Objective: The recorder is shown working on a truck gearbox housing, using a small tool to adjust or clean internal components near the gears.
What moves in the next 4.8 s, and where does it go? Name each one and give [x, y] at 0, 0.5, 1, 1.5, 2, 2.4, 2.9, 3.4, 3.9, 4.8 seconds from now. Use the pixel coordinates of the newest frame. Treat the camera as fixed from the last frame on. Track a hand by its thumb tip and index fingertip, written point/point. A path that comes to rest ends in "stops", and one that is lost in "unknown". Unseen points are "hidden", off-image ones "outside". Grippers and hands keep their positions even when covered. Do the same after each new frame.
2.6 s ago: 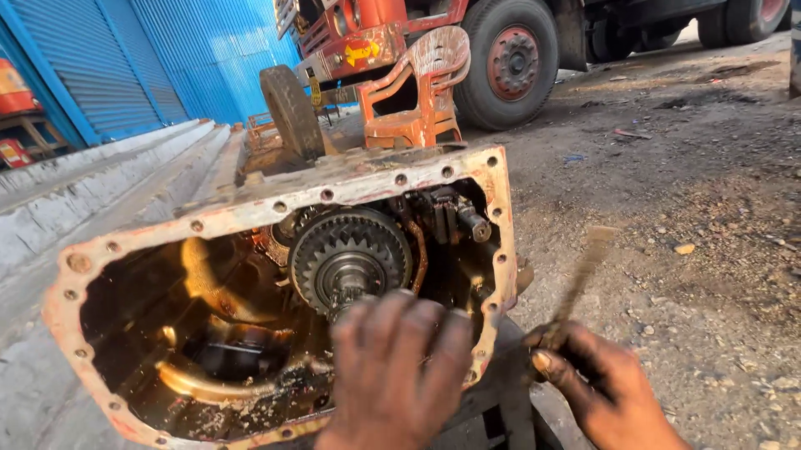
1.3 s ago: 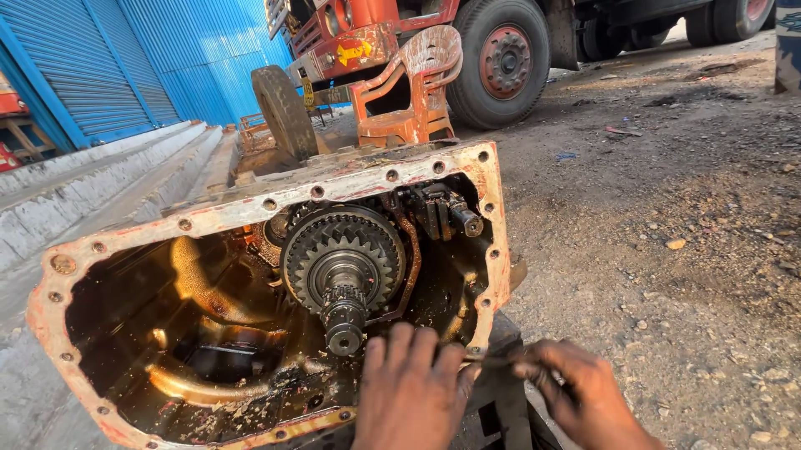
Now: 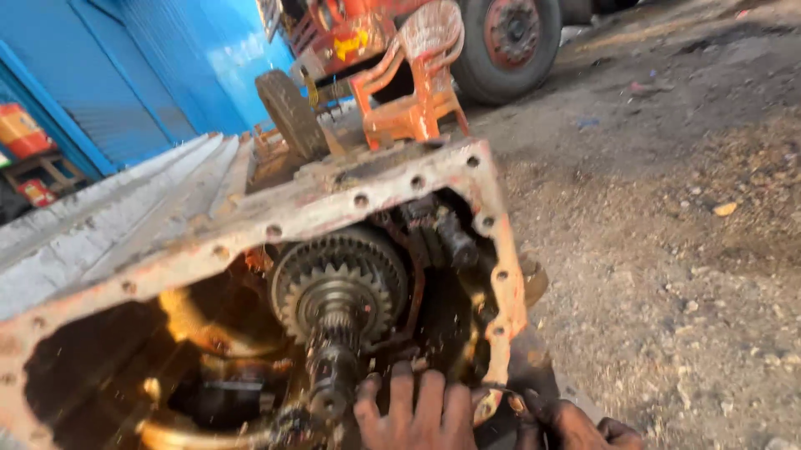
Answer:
thin flat metal scraper blade: [482, 386] [483, 379] [488, 405] [483, 398] [496, 390] [485, 404] [486, 419] [484, 415] [494, 414] [496, 400]
left hand: [482, 404]/[448, 412] [477, 407]/[454, 403] [471, 420]/[452, 410] [470, 443]/[449, 391] [488, 414]/[460, 397] [490, 425]/[454, 405] [493, 435]/[457, 411] [481, 417]/[460, 402] [479, 420]/[462, 402] [486, 415]/[464, 402]

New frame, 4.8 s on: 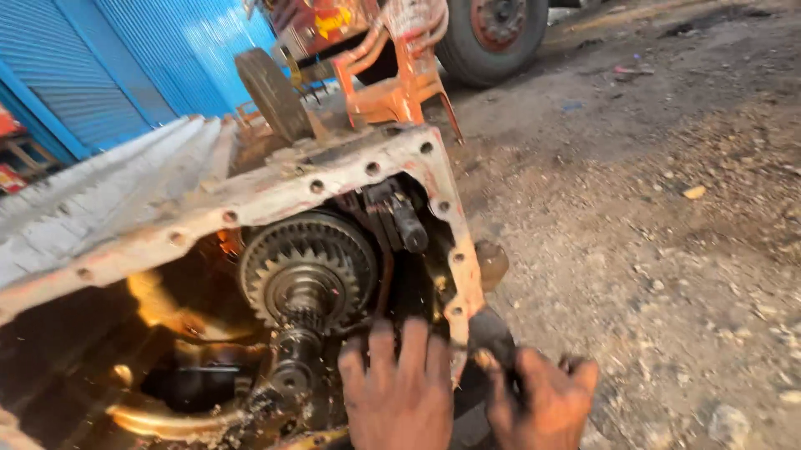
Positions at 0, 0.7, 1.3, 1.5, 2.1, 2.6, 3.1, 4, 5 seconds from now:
thin flat metal scraper blade: [458, 349] [463, 369] [449, 357] [440, 376] [446, 379] [456, 373] [451, 364] [454, 377] hidden
left hand: [445, 361]/[426, 350] [441, 365]/[422, 345] [433, 364]/[420, 340] [433, 369]/[419, 339] [429, 382]/[420, 339] [443, 375]/[427, 336] [443, 378]/[430, 332] [445, 372]/[435, 334] [446, 401]/[448, 339]
right hand: [492, 376]/[503, 365] [492, 376]/[499, 359] [475, 388]/[484, 370] [475, 394]/[479, 385] [459, 394]/[476, 391] [480, 384]/[490, 374] [469, 380]/[486, 368] [470, 387]/[480, 385] [447, 404]/[476, 394]

